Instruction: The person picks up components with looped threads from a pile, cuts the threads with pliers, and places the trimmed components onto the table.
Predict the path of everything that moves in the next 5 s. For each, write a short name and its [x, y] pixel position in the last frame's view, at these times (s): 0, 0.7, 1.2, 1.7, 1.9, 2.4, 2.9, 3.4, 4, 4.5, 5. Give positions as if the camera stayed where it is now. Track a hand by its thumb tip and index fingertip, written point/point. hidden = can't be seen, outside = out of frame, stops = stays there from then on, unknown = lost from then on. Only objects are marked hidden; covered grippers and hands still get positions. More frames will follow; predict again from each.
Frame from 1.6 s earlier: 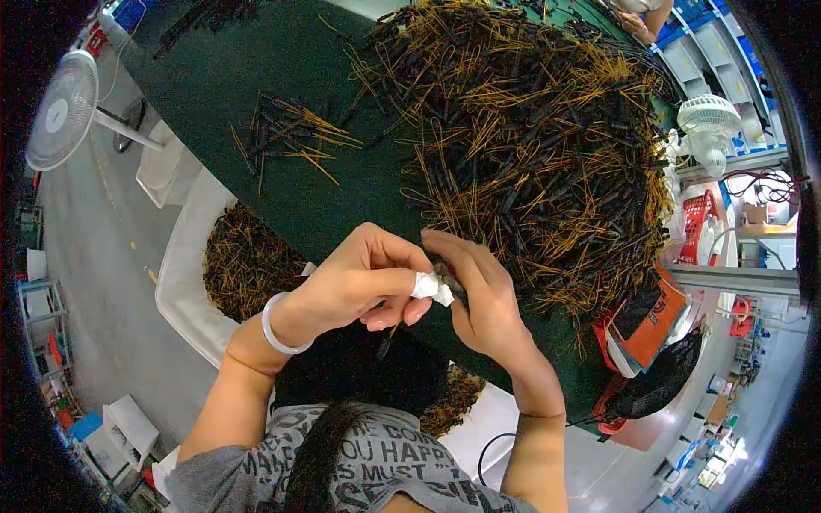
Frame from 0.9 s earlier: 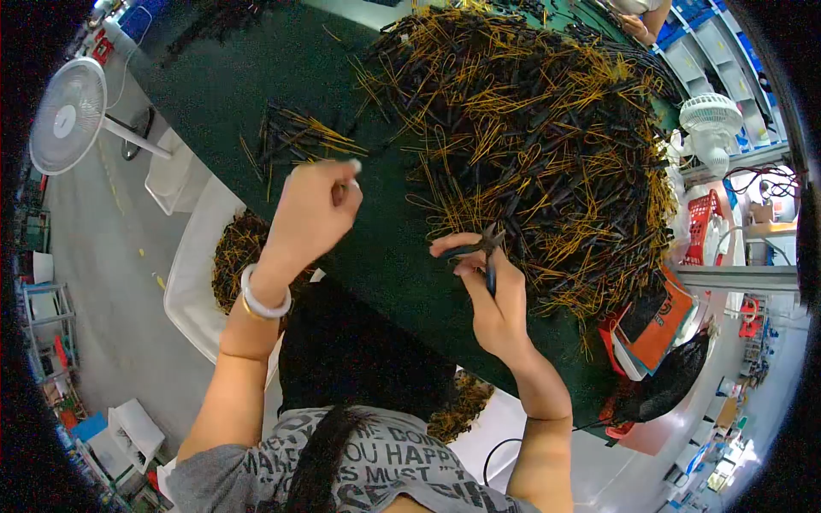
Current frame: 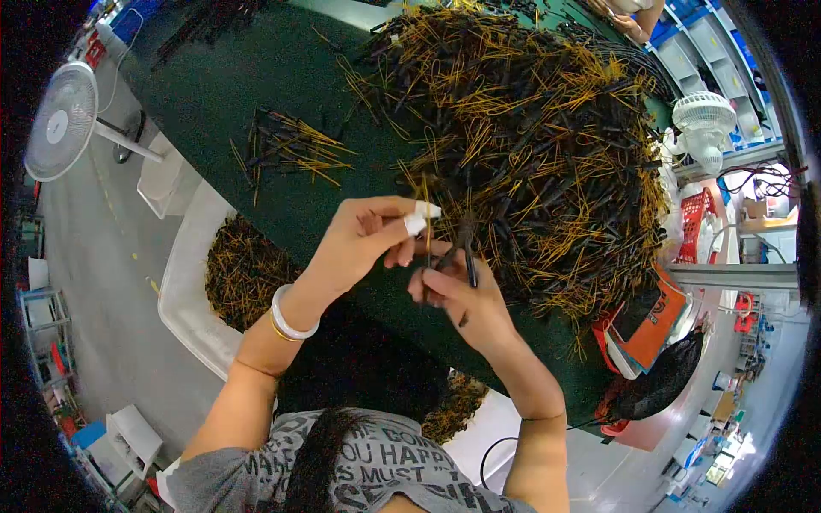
dark-handled cutting pliers: [463, 251] [458, 265] [441, 276] [448, 276] [453, 291] [447, 291] [467, 259] [470, 256] [471, 253] [484, 249] [472, 265]
black component with yellow thread loop: [427, 254] [414, 263] [402, 283] [402, 287] [402, 320] [385, 330] hidden hidden hidden hidden hidden
black component with yellow thread loop: hidden hidden hidden hidden hidden hidden hidden hidden [410, 177] [414, 193] [436, 256]
left hand: [416, 221]/[428, 215] [388, 206]/[417, 197] [390, 218]/[411, 227] [406, 244]/[424, 251] [425, 281]/[438, 287] [419, 283]/[428, 297] [349, 179]/[352, 158] [403, 153]/[404, 137] [402, 161]/[396, 159] [393, 151]/[393, 143] [430, 204]/[439, 211]
right hand: [431, 269]/[416, 248] [415, 287]/[410, 268] [401, 305]/[395, 290] [411, 300]/[403, 283] [433, 291]/[427, 249] [438, 298]/[429, 267] [449, 276]/[434, 253] [452, 270]/[440, 251] [451, 263]/[442, 249] [458, 258]/[460, 230] [429, 282]/[429, 260]

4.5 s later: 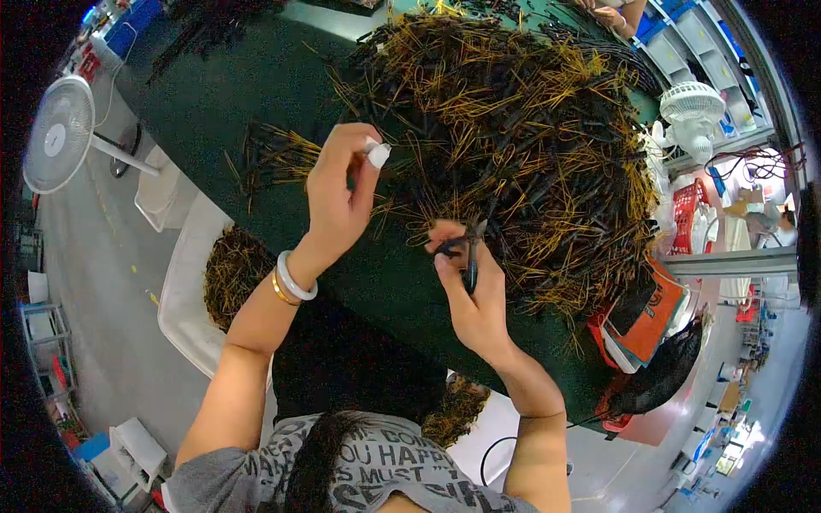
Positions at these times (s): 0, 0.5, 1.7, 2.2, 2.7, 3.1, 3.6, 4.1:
dark-handled cutting pliers: [468, 248] [457, 264] [430, 280] [430, 284] [436, 282] [447, 263] [449, 264] [465, 253]
black component with yellow thread loop: [398, 195] [420, 255] [382, 292] [372, 329] [362, 318] hidden hidden hidden
left hand: [376, 156]/[375, 148] [411, 204]/[420, 211] [381, 234]/[405, 238] [403, 286]/[410, 297] [391, 265]/[401, 269] [363, 175]/[361, 158] [396, 155]/[410, 140] [402, 190]/[409, 183]
right hand: [443, 257]/[444, 230] [416, 281]/[415, 261] [394, 305]/[382, 293] [425, 293]/[413, 244] [427, 291]/[414, 265] [434, 279]/[419, 253] [439, 277]/[423, 256] [435, 258]/[449, 219]

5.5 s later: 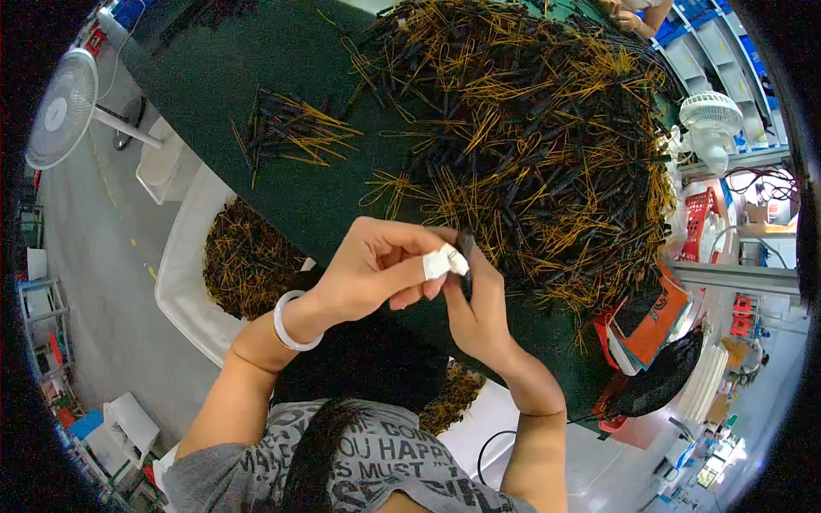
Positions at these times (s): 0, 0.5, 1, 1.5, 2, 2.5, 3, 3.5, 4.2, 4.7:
dark-handled cutting pliers: [466, 260] [448, 270] [465, 255] [480, 246] [484, 259] [458, 261] [447, 267] [449, 270] [452, 277] [467, 259]
black component with yellow thread loop: [421, 298] [388, 320] [336, 224] hidden hidden hidden hidden hidden hidden hidden
black component with yellow thread loop: hidden hidden hidden [412, 190] [439, 234] [414, 257] [408, 278] [409, 279] [386, 328] hidden
left hand: [439, 259]/[451, 266] [424, 268]/[432, 284] [368, 207]/[373, 198] [373, 185]/[374, 172] [429, 194]/[444, 190] [405, 186]/[422, 197] [400, 203]/[427, 214] [406, 207]/[429, 215] [423, 270]/[434, 287] [334, 171]/[338, 157]
right hand: [440, 274]/[433, 237] [442, 281]/[433, 234] [448, 267]/[432, 239] [456, 257]/[447, 226] [444, 259]/[451, 234] [414, 296]/[398, 265] [407, 304]/[390, 287] [408, 301]/[396, 283] [443, 287]/[435, 247] [452, 270]/[437, 245]

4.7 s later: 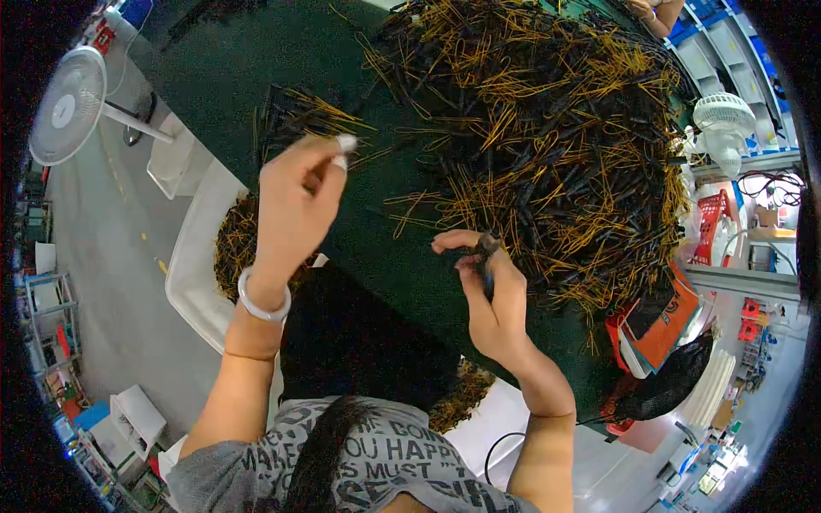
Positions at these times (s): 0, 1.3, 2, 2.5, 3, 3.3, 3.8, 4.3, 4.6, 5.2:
dark-handled cutting pliers: [482, 258] [463, 263] [470, 270] [463, 275] [489, 254] [487, 254] [488, 265] [477, 258] [482, 253] [462, 263]
black component with yellow thread loop: hidden [418, 271] [413, 317] [396, 325] hidden hidden hidden hidden hidden hidden
black component with yellow thread loop: hidden hidden hidden hidden hidden hidden [474, 216] [434, 244] [434, 252] [420, 266]
left hand: [349, 166]/[353, 152] [417, 198]/[436, 216] [441, 262]/[457, 268] [439, 268]/[447, 286] [360, 161]/[359, 145] [404, 158]/[399, 144] [425, 205]/[424, 197] [431, 195]/[443, 192] [436, 218]/[442, 227] [409, 198]/[440, 201]
right hand: [467, 269]/[452, 243] [416, 300]/[405, 281] [452, 277]/[451, 230] [456, 287]/[450, 247] [471, 265]/[453, 237] [468, 265]/[450, 239] [469, 259]/[483, 218] [436, 277]/[433, 264] [432, 282]/[430, 267] [418, 293]/[411, 279]

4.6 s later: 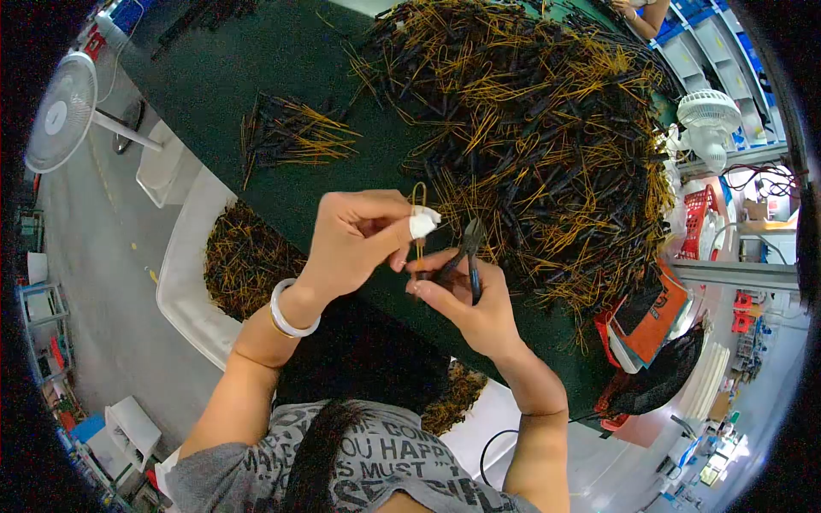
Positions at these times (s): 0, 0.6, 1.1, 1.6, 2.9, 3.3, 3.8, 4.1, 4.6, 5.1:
dark-handled cutting pliers: [467, 254] [447, 264] [438, 274] [456, 269] [489, 241] [459, 252] [446, 270] [435, 286] [458, 279] [445, 282]
black component with yellow thread loop: [419, 254] [406, 268] [397, 283] [403, 317] hidden hidden hidden hidden hidden hidden
black component with yellow thread loop: hidden hidden hidden hidden [410, 227] [407, 226] [405, 265] [397, 271] [397, 318] [378, 328]
left hand: [421, 220]/[427, 229] [394, 202]/[424, 204] [392, 204]/[413, 213] [436, 263]/[443, 283] [388, 226]/[388, 204] [403, 221]/[413, 213] [391, 200]/[416, 209] [394, 207]/[415, 218] [423, 271]/[438, 276] [415, 283]/[422, 296]
right hand: [419, 284]/[416, 269] [405, 294]/[398, 281] [394, 310]/[388, 296] [444, 280]/[436, 227] [468, 257]/[450, 231] [424, 272]/[425, 244] [407, 300]/[394, 279] [396, 314]/[382, 292] [436, 284]/[430, 241] [437, 292]/[429, 255]

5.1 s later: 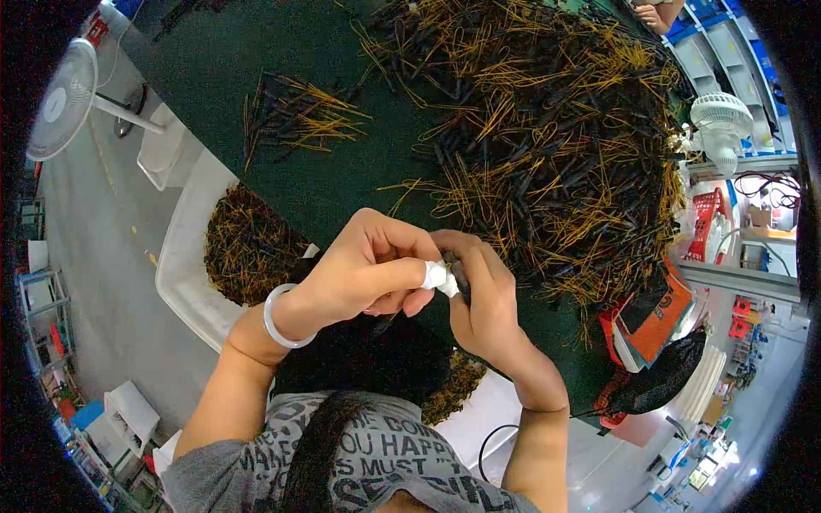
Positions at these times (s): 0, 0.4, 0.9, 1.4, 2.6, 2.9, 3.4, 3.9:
dark-handled cutting pliers: [457, 272] [471, 252] [482, 239] [481, 253] [451, 270] [476, 260] [454, 269] [458, 277]
black component with yellow thread loop: [387, 319] [372, 245] hidden hidden hidden hidden hidden hidden
black component with yellow thread loop: hidden hidden [402, 190] [423, 238] [407, 268] [405, 310] [395, 312] [379, 324]
left hand: [429, 273]/[435, 286] [409, 230]/[414, 226] [386, 205]/[382, 193] [417, 189]/[433, 196] [410, 186]/[430, 204] [446, 259]/[460, 271] [430, 272]/[440, 285] [433, 275]/[435, 293]
right hand: [448, 282]/[442, 242] [457, 268]/[445, 238] [465, 251]/[456, 219] [422, 270]/[428, 247] [407, 301]/[388, 280] [448, 272]/[442, 232] [446, 280]/[443, 223] [448, 284]/[441, 252]

